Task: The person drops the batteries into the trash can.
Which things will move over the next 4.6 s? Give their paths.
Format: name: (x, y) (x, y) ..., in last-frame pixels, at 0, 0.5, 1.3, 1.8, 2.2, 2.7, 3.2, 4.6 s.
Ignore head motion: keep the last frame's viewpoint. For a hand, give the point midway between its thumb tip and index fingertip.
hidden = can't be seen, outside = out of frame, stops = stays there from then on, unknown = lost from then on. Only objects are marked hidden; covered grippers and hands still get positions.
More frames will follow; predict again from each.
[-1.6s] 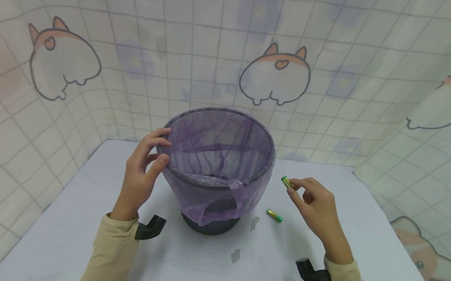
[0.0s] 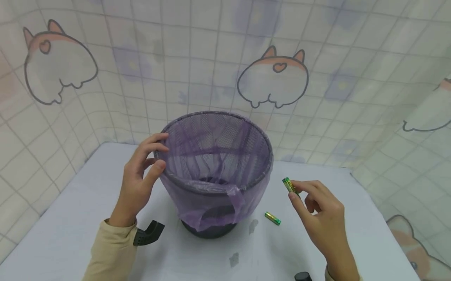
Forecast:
green and gold battery: (289, 185) (285, 179) (272, 163) (264, 160) (260, 166) hidden hidden hidden
right hand: (288, 188) (285, 182) (271, 167) (263, 161) (260, 160) (262, 160) (271, 162) (280, 172)

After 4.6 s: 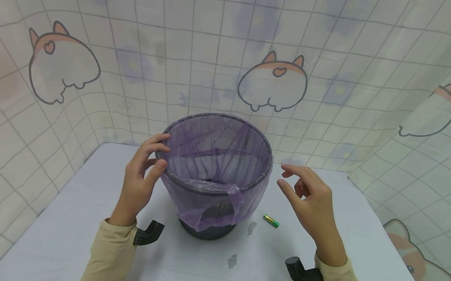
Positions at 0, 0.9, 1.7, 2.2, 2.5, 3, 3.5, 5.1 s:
right hand: (279, 173) (279, 182) (277, 191) (274, 194) (275, 197) (272, 199) (270, 202) (265, 211)

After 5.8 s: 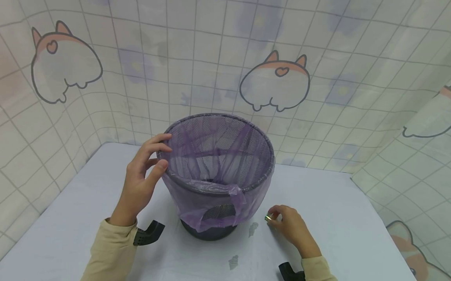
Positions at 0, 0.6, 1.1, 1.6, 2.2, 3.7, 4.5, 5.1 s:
green and gold battery: (271, 219) (270, 218) (271, 215) (273, 212) (274, 208) (291, 191) (288, 179) (286, 170)
right hand: (266, 215) (266, 216) (268, 212) (270, 210) (272, 207) (287, 191) (286, 179) (283, 171)

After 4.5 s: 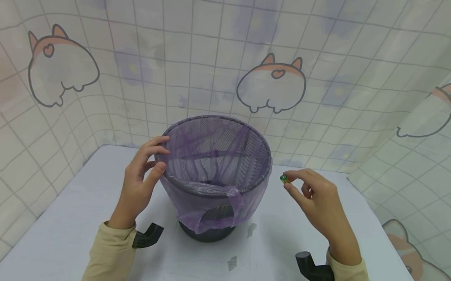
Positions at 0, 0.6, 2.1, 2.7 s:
green and gold battery: (285, 180) (283, 170) (264, 163) hidden
right hand: (283, 180) (280, 171) (258, 161) (257, 160)

